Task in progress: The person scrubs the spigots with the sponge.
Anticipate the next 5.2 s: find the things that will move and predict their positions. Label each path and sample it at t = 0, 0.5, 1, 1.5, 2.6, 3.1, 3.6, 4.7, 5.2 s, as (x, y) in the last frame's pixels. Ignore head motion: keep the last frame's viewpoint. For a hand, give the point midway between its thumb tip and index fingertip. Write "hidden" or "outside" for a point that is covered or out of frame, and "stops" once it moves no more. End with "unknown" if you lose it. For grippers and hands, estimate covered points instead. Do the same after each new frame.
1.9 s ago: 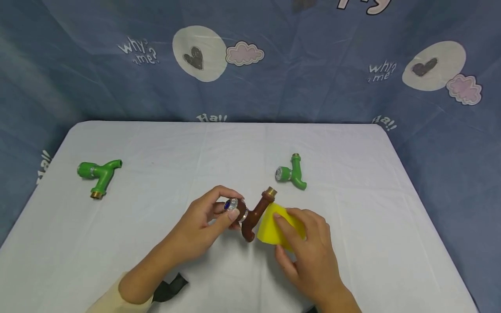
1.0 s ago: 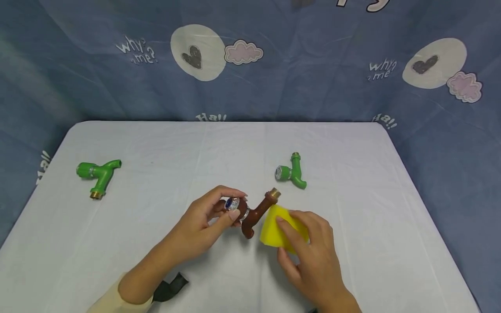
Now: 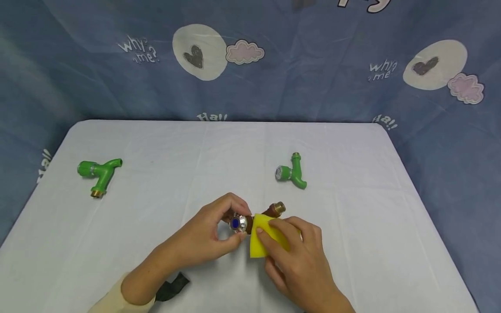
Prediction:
brown spigot: (250, 223) (251, 214) (244, 219) (249, 223) (261, 226) (263, 224) (263, 222) (258, 217) (259, 216)
yellow sponge: (269, 237) (271, 235) (268, 234) (270, 232) (281, 233) (290, 225) (290, 230) (276, 237) (302, 224)
left hand: (239, 225) (241, 219) (244, 219) (248, 224) (253, 227) (250, 225) (249, 225) (244, 221) (240, 218)
right hand: (256, 241) (259, 240) (255, 240) (260, 239) (271, 237) (276, 225) (276, 231) (264, 242) (286, 227)

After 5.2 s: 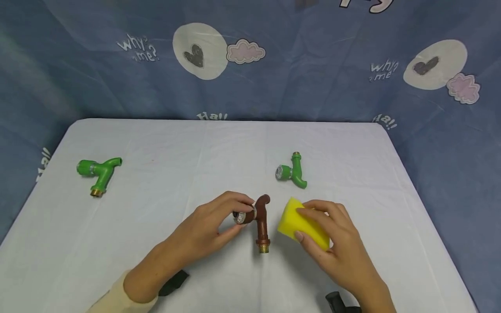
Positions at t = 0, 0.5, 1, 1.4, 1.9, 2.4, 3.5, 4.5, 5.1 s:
brown spigot: (260, 216) (269, 215) (263, 193) (273, 179) (269, 166) (274, 169) stops
green spigot: (103, 171) (103, 171) (103, 171) (103, 171) (103, 171) (103, 171) (103, 171) (119, 166) (191, 184)
yellow sponge: (302, 223) (293, 230) (297, 238) (305, 240) (315, 240) (313, 242) (313, 243) (313, 242) (306, 237)
left hand: (241, 218) (243, 220) (239, 198) (251, 180) (247, 165) (252, 168) (94, 158) (101, 167) (175, 183)
right hand: (286, 226) (279, 226) (284, 235) (292, 236) (302, 237) (300, 240) (302, 240) (301, 238) (295, 232)

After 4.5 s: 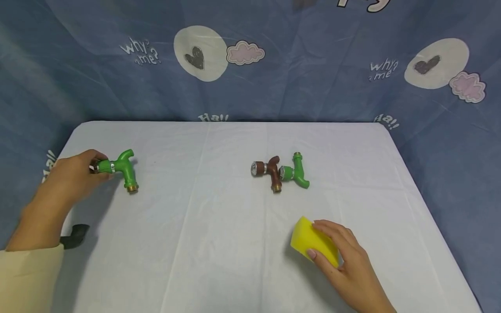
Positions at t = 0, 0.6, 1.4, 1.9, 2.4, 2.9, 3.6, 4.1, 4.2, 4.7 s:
green spigot: (122, 167) (192, 184) (255, 259) (245, 223) (252, 224) (250, 257) (253, 225) (239, 219) (244, 220) (250, 223)
yellow sponge: (313, 241) (306, 236) (261, 232) (270, 228) (292, 221) (262, 231) (290, 223) (262, 233) (267, 230) (288, 218)
left hand: (104, 168) (176, 183) (236, 221) (236, 225) (233, 222) (237, 223) stops
right hand: (302, 237) (295, 232) (250, 237) (257, 232) (279, 224) (250, 235) (276, 225) (253, 236) (255, 232) (276, 219)

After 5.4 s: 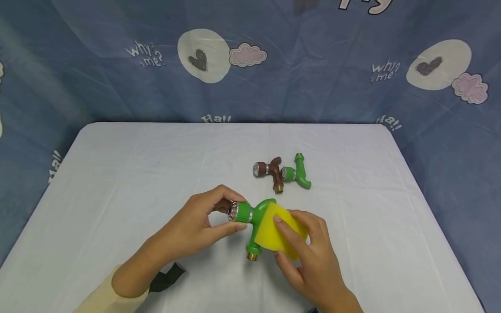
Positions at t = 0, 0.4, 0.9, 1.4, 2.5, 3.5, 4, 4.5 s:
yellow sponge: (280, 230) (287, 232) (285, 226) (291, 229) (298, 227) (294, 224) (285, 225) (277, 225)
right hand: (269, 233) (277, 236) (274, 231) (283, 232) (289, 229) (285, 229) (274, 229) (264, 229)

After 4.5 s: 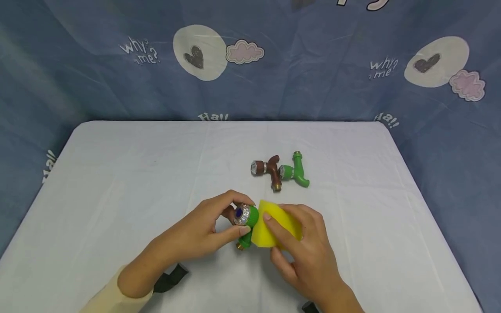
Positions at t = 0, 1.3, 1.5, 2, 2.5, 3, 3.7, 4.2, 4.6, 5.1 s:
yellow sponge: (276, 225) (287, 225) (270, 228) (281, 227) (285, 233) (280, 230) (276, 231) (280, 239) (290, 231) (272, 226)
right hand: (262, 229) (276, 228) (261, 231) (269, 232) (273, 238) (269, 232) (263, 234) (268, 242) (276, 235) (261, 228)

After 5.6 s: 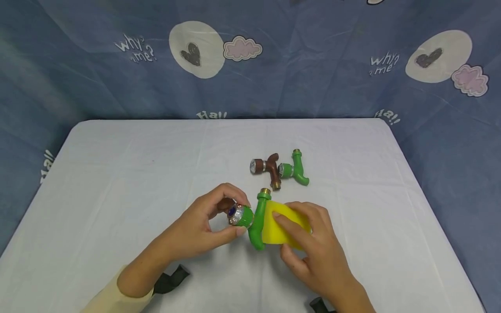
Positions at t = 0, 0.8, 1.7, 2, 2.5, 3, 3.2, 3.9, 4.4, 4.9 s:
green spigot: (254, 223) (254, 226) (254, 222) (254, 222) (261, 225) (259, 222) (257, 222) (258, 220) (256, 217) (259, 211)
yellow sponge: (284, 224) (281, 229) (281, 234) (279, 233) (292, 226) (292, 227) (287, 229) (301, 222) (283, 228) (297, 226)
left hand: (238, 216) (241, 220) (245, 220) (248, 221) (244, 218) (240, 205) (240, 205) (244, 211) (250, 216) (248, 214)
right hand: (273, 229) (268, 233) (270, 238) (265, 240) (279, 231) (285, 232) (280, 235) (289, 229) (272, 232) (284, 231)

